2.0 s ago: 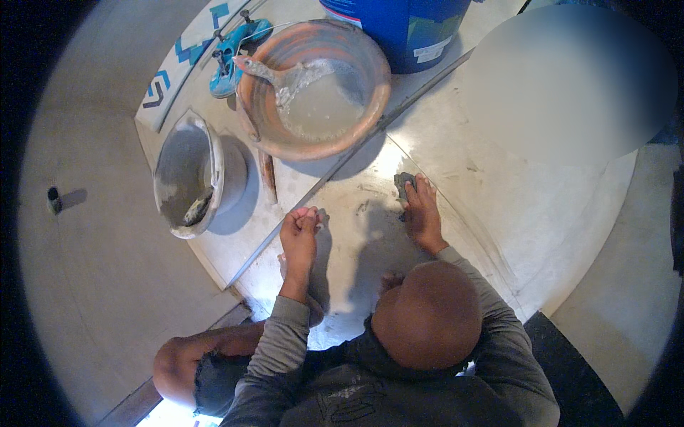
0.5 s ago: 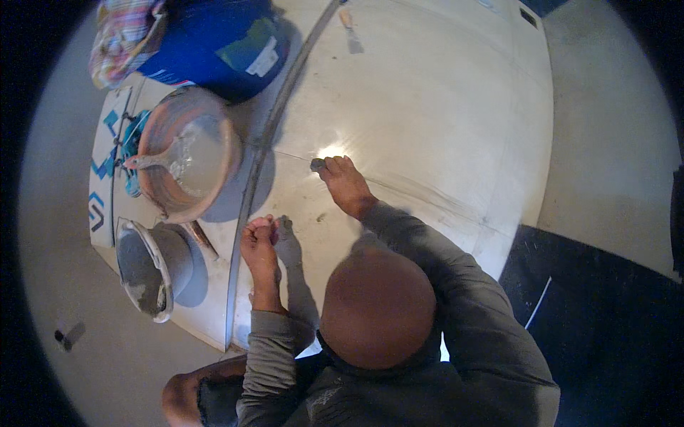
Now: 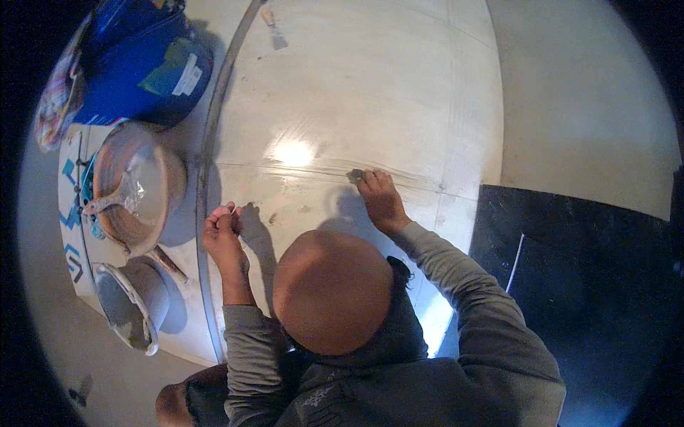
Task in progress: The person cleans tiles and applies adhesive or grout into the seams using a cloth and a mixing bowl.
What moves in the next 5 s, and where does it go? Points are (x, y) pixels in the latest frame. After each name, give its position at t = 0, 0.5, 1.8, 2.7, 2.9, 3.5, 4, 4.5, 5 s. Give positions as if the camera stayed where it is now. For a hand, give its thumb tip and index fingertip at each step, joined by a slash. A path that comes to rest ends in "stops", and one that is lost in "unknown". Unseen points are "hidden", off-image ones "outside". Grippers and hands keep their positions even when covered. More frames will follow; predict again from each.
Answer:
grey cleaning cloth: (356, 176) (436, 190) (248, 167) (228, 236) (263, 129) (246, 71) (211, 162) (208, 139) (200, 185)
left hand: (224, 210)/(225, 209) (237, 199)/(236, 198) (214, 230)/(215, 229) (174, 235)/(172, 232) (109, 215)/(105, 206) (113, 334)/(109, 327) (86, 330)/(79, 315) (101, 364)/(91, 349) (99, 359)/(88, 343)
right hand: (367, 192)/(362, 179) (439, 201)/(437, 189) (260, 181)/(258, 170) (230, 227)/(226, 223) (265, 120)/(264, 111) (240, 65)/(244, 59) (219, 164)/(218, 157) (214, 134)/(214, 126) (209, 191)/(210, 188)

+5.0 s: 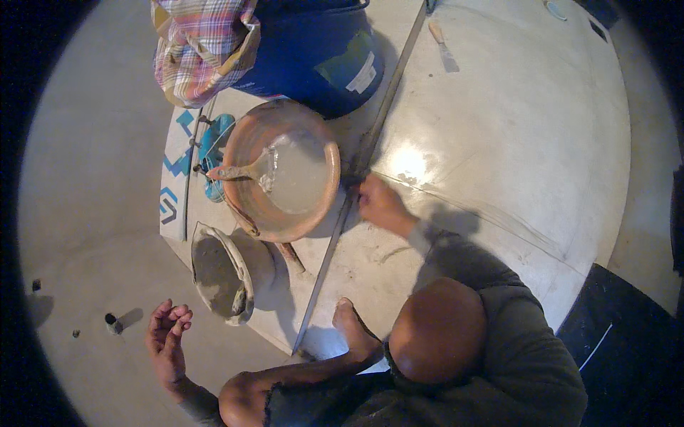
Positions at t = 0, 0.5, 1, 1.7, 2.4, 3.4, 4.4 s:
grey cleaning cloth: (354, 186) (354, 179) (304, 125) (318, 145) (335, 167) (335, 172) (323, 176)
orange bucket: (281, 172) (281, 172) (281, 172) (281, 172) (281, 172) (281, 172) (281, 188)
grey mortar bucket: (229, 273) (229, 273) (229, 273) (229, 273) (240, 270) (200, 242) (187, 254)
left hand: (177, 325)/(169, 303) (190, 327)/(180, 305) (205, 269)/(198, 246) (205, 308)/(195, 279) (194, 261)/(188, 259) (202, 276)/(206, 270) (212, 131)/(221, 137)
right hand: (363, 196)/(363, 193) (369, 191)/(364, 180) (308, 118)/(290, 113) (279, 177)/(255, 168) (343, 164)/(331, 162) (338, 175)/(336, 170) (334, 176)/(330, 171)

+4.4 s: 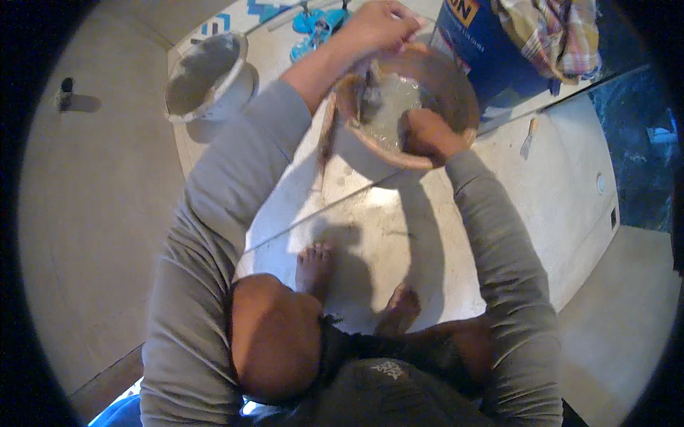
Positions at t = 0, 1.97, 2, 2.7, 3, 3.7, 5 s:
grey cleaning cloth: (405, 128) (180, 203) (180, 204) (184, 180) (171, 199) (169, 213) (147, 167)
orange bucket: (404, 107) (223, 180) stops
left hand: (420, 28)/(410, 36) (207, 206)/(199, 180) (205, 205)/(198, 179) (177, 174)/(192, 163) (170, 188)/(183, 173) (175, 193)/(180, 182) (125, 154)/(135, 156)
right hand: (414, 136)/(412, 130) (184, 209)/(178, 194) (185, 211)/(180, 196) (178, 176)/(180, 168) (170, 194)/(170, 181) (166, 192)/(169, 176) (173, 180)/(178, 175)

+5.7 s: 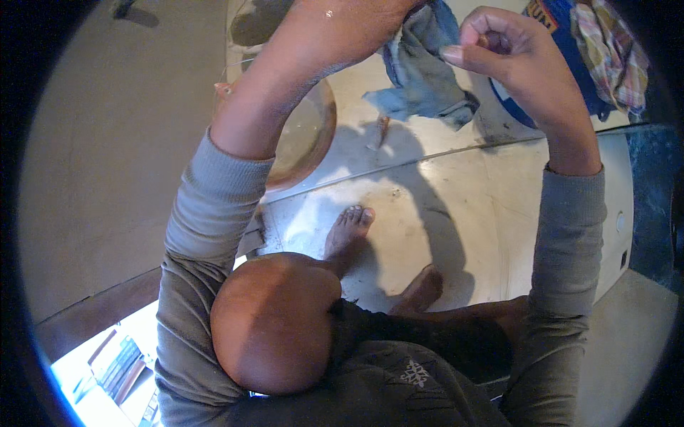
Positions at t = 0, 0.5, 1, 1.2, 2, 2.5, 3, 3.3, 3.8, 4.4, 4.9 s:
grey cleaning cloth: (422, 69) (497, 100) (504, 123) (491, 115) (463, 128) (509, 130) (488, 136) (485, 139) (499, 137) (508, 133) (504, 138)
left hand: outside (485, 48)/(479, 40) (415, 146)/(416, 118) (387, 171)/(394, 140) (379, 184)/(366, 162) (315, 210)/(307, 192) (342, 205)/(329, 180) (340, 211)/(329, 186) (317, 221)/(303, 196) (320, 218)/(304, 192) (319, 216)/(303, 194)
right hand: (455, 45)/(460, 42) (527, 94)/(516, 88) (500, 147)/(505, 137) (491, 129)/(499, 110) (475, 140)/(473, 127) (492, 147)/(489, 134) (493, 149)/(486, 135) (486, 151)/(480, 136) (495, 153)/(492, 142) (501, 144)/(499, 133) (513, 147)/(512, 141)

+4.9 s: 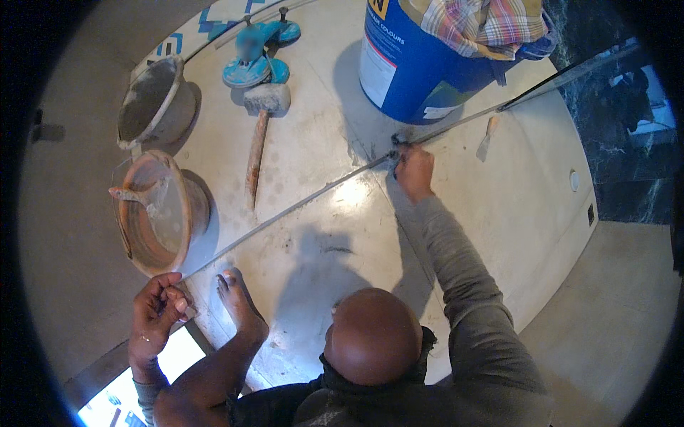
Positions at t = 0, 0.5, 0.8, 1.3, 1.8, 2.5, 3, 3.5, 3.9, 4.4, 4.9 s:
grey cleaning cloth: (399, 147) (375, 156) (370, 150) (392, 153) (365, 165) (386, 182) (403, 219) (435, 298) (408, 247) (410, 255) (378, 203)
left hand: (183, 301)/(177, 280) (184, 298)/(179, 276) (183, 304)/(178, 283) (168, 307)/(163, 284) (171, 296)/(167, 275) (181, 296)/(179, 273) (184, 307)/(181, 284) (191, 306)/(187, 285) (192, 305)/(188, 282) (187, 310)/(184, 290) (195, 305)/(190, 283)
right hand: (412, 153)/(409, 146) (376, 165)/(370, 157) (381, 160)/(378, 152) (388, 158)/(394, 154) (351, 179)/(353, 173) (395, 212)/(384, 196) (408, 244)/(399, 226) (443, 315)/(432, 299) (416, 280)/(413, 262) (410, 279)/(413, 262) (390, 229)/(384, 211)

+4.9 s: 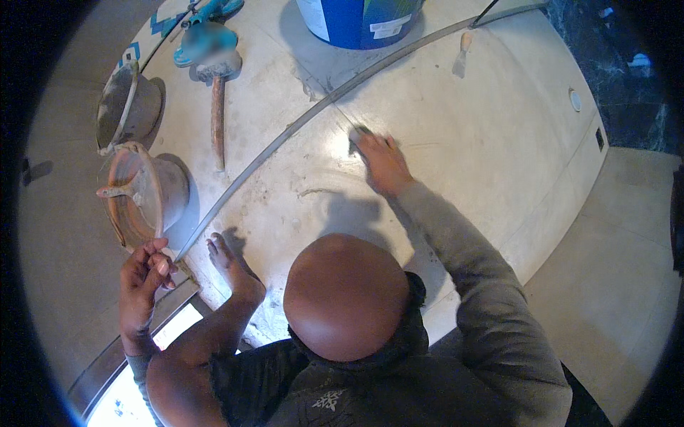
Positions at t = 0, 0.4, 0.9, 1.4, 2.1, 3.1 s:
grey cleaning cloth: (358, 138) (358, 140) (410, 74) (360, 97) (273, 91) (170, 185)
orange bucket: (144, 197) (144, 197) (144, 197) (144, 197) (144, 197) (172, 188)
left hand: (165, 263)/(164, 245) (161, 268)/(162, 253) (145, 291)/(147, 281) (138, 257)/(140, 247) (115, 258)/(121, 247) (119, 182)/(120, 184)
right hand: (371, 159)/(361, 141) (377, 160)/(362, 143) (425, 56)/(429, 49) (351, 100)/(357, 90) (224, 105)/(224, 73) (426, 154)/(428, 139)

